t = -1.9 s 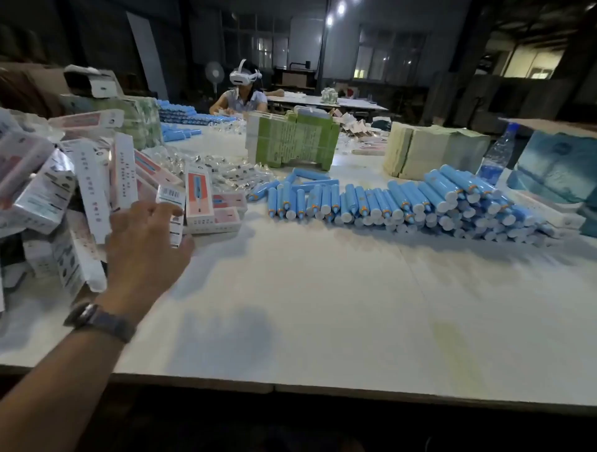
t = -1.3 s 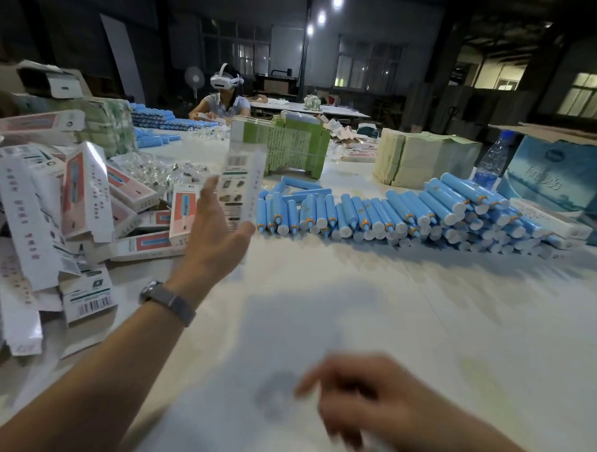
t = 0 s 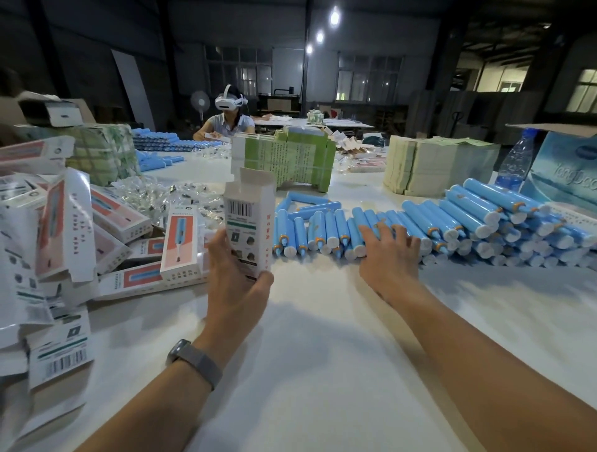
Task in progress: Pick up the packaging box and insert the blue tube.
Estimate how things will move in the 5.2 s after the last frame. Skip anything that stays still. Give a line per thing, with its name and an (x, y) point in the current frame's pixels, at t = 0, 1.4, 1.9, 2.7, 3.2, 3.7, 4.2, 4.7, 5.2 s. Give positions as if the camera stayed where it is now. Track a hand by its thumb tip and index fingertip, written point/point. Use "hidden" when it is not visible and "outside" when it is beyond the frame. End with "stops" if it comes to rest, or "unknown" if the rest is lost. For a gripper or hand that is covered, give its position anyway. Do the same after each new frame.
white and pink packaging box: (250, 228) (268, 242) (268, 240) (216, 222) (189, 220) (193, 218) (212, 219) (241, 224) (238, 232)
blue tube: (375, 224) (331, 181) (325, 187) hidden hidden hidden hidden hidden hidden
small clear accessory packet: hidden hidden hidden hidden hidden (229, 187) (264, 173) (265, 191) hidden
left hand: (266, 274)/(242, 228) (268, 269)/(253, 228) (267, 270)/(251, 214) (217, 244)/(208, 233) (200, 236)/(178, 226) (202, 236)/(184, 228) (215, 241)/(200, 233) (240, 247)/(227, 234) (244, 245)/(222, 214)
right hand: (371, 255)/(365, 229) (371, 143)/(393, 137) (356, 155)/(364, 156) (289, 207)/(283, 199) (236, 223)/(229, 217) (232, 190)/(231, 191) (281, 150)/(281, 135) (256, 192)/(268, 183) (251, 213)/(237, 198)

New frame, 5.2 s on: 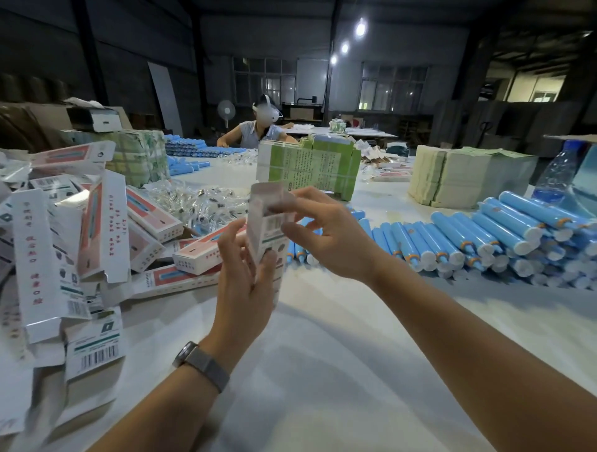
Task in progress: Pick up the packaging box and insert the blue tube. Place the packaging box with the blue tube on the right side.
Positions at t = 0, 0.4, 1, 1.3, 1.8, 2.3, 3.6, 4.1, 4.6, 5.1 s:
white and pink packaging box: (268, 238) (275, 264) (321, 265) (315, 283) (322, 288) (325, 290) outside outside hidden hidden
white and pink packaging box: (205, 250) (205, 250) (205, 250) (205, 250) (205, 250) (205, 250) (205, 250) (205, 250) (205, 250) (255, 235)
left hand: (273, 251)/(253, 220) (265, 237)/(264, 209) (313, 230)/(307, 200) (313, 239)/(312, 207) (315, 246)/(307, 208) (328, 256)/(314, 205) unknown
right hand: (282, 220)/(268, 204) (281, 231)/(280, 208) (326, 218)/(320, 203) (313, 221)/(311, 213) (316, 211)/(316, 213) (325, 212)/(319, 216) outside (589, 296)/(569, 270) (295, 255)/(288, 238) (292, 253)/(284, 232)

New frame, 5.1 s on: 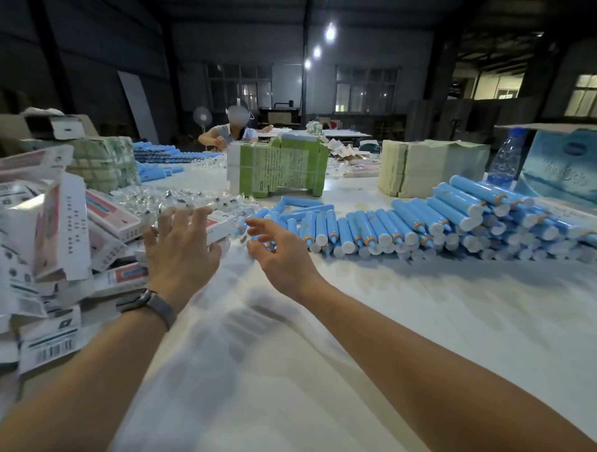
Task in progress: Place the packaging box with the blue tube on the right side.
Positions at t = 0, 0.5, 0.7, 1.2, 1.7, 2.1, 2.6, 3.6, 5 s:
white and pink packaging box: (215, 226) (216, 217) (255, 200) (262, 224) (269, 227) (272, 227) (215, 214) (218, 220) (276, 262)
blue tube: hidden hidden (305, 224) (310, 191) (322, 151) hidden hidden hidden hidden
left hand: (214, 248)/(206, 215) (201, 230)/(195, 205) (240, 225)/(224, 195) (261, 253)/(255, 235) (261, 257)/(257, 237) (269, 256)/(260, 234) (228, 241)/(212, 233) (225, 236)/(213, 225) (267, 240)/(245, 204)
right hand: (250, 241)/(243, 222) (267, 240)/(264, 223) (298, 241)/(291, 214) (324, 171)/(328, 159) (351, 111)/(369, 88) (284, 186)/(287, 188) (273, 198)/(269, 190) (256, 150)/(257, 138) (268, 241)/(276, 192)

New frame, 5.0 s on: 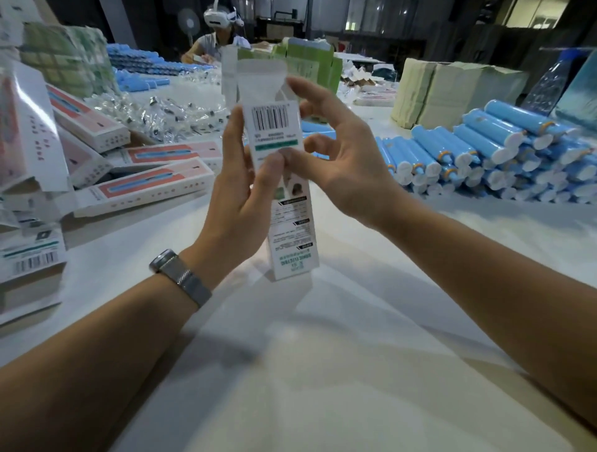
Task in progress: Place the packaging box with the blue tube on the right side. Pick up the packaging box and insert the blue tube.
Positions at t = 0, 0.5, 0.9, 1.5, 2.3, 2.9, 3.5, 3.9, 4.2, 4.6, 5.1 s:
white and pink packaging box: (285, 182) (295, 191) (297, 189) (307, 193) (306, 196) (295, 195) (571, 265) outside outside hidden hidden
white and pink packaging box: (145, 186) (145, 186) (145, 186) (145, 186) (145, 186) (145, 186) (145, 186) (145, 186) (145, 186) (145, 186) (188, 178)
left hand: (280, 147)/(252, 101) (295, 151)/(278, 105) (299, 159)/(264, 98) (323, 167)/(296, 113) (322, 170)/(293, 95) (301, 158)/(276, 114) unknown
right hand: (280, 150)/(292, 87) (307, 121)/(327, 74) (306, 117)/(301, 85) (316, 117)/(309, 92) (321, 106)/(305, 84) (309, 125)/(293, 91) unknown

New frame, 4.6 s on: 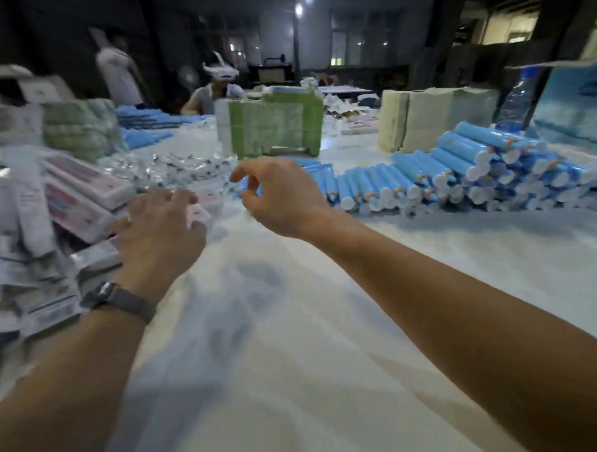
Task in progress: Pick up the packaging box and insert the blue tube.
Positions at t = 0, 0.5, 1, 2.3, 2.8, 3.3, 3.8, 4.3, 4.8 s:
white and pink packaging box: (103, 255) (191, 224) (246, 221) (240, 198) (239, 199) (228, 184) (229, 181) (237, 182) (177, 175)
blue tube: hidden hidden hidden (318, 181) (302, 179) (292, 88) (267, 93) (239, 135) hidden
blue tube: hidden hidden hidden hidden (330, 217) (291, 223) stops

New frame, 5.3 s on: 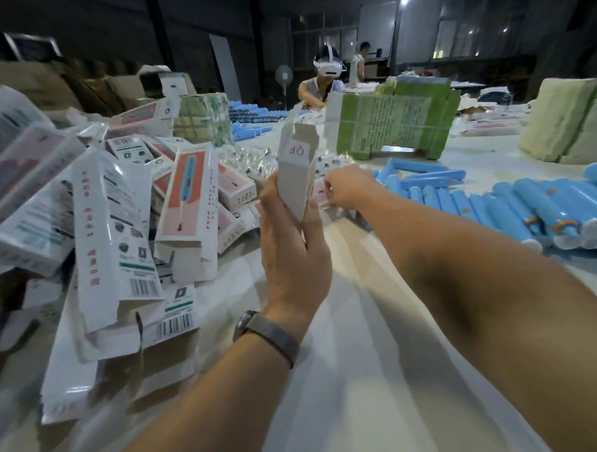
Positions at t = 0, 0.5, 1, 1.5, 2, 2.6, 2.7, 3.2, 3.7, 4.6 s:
white and pink packaging box: (297, 172) (303, 171) (403, 195) (419, 213) (434, 238) (448, 286) (452, 286) (448, 280) (461, 288) (474, 297)
small clear accessory packet: hidden (384, 115) (480, 121) (472, 152) hidden hidden hidden hidden hidden hidden
left hand: (309, 197)/(279, 165) (320, 202)/(296, 179) (410, 230)/(393, 210) (421, 237)/(410, 200) (422, 239)/(403, 163) (441, 226)/(428, 175) (438, 226)/(439, 175) (440, 222)/(402, 159) (467, 239)/(435, 162) (493, 244)/(480, 177)
right hand: (334, 193)/(332, 194) (380, 116)/(383, 96) (468, 132)/(473, 92) (481, 156)/(471, 125) (448, 184)/(445, 190) (456, 202)/(482, 173) (461, 207)/(491, 181) (468, 203)/(453, 149) (471, 182)/(465, 144) (484, 181)/(467, 161)

